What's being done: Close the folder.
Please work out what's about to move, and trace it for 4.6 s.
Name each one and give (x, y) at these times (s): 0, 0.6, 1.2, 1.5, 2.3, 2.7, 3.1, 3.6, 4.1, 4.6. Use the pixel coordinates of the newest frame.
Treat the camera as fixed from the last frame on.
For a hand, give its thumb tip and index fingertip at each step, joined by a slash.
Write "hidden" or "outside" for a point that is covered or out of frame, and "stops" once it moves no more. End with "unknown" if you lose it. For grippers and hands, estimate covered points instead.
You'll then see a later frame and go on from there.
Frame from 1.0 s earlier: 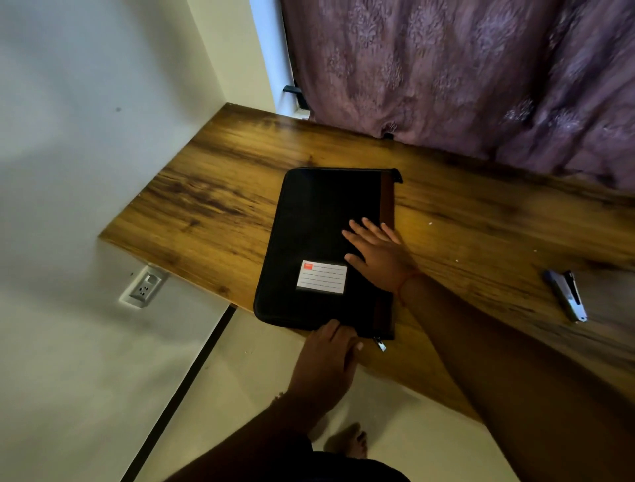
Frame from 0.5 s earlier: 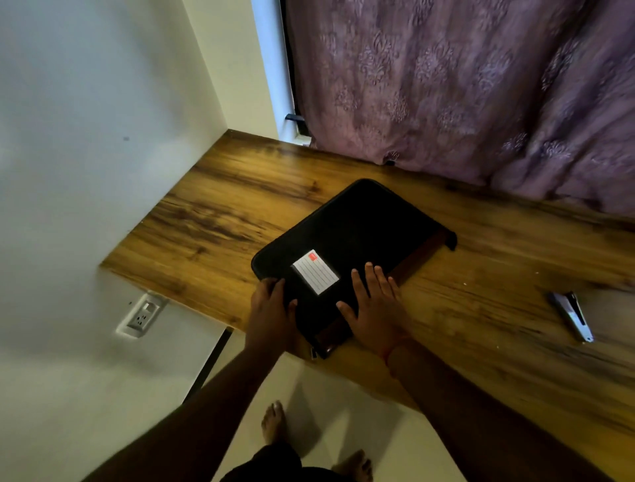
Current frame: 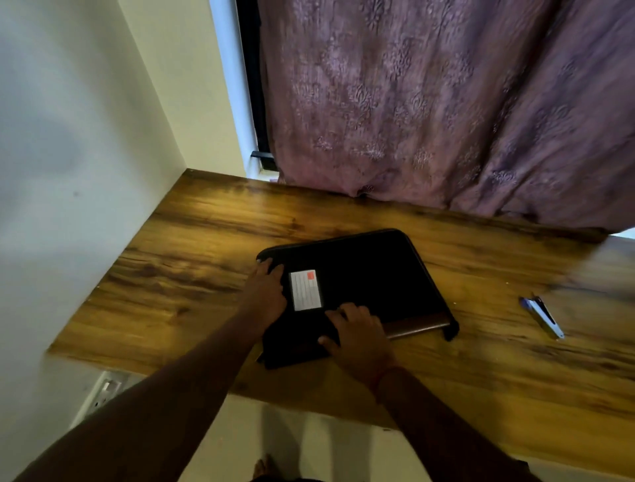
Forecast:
black zip folder with white label: (352, 292) (344, 291) (353, 295) (356, 286) (390, 290) (404, 293) stops
blue and silver stapler: (543, 316) (543, 316) (543, 316) (543, 316) (543, 316) (543, 316) (543, 316) (497, 298) (477, 299) (479, 299)
left hand: (282, 291)/(281, 266) (329, 344)/(342, 355) (324, 309)/(310, 312) (316, 268)/(304, 268) (356, 263)/(354, 254) (372, 287)/(366, 262) (374, 287)/(360, 268) (394, 292)/(367, 276) (391, 294)/(370, 272) (387, 295)/(370, 270)
right hand: (325, 331)/(335, 304) (341, 266)/(348, 239) (360, 254)/(378, 233) (386, 271)/(400, 269) (443, 300)/(445, 302) (452, 300)/(460, 300) (499, 303)/(509, 290) (498, 299)/(502, 288) (484, 302)/(484, 278) (494, 297)/(491, 280)

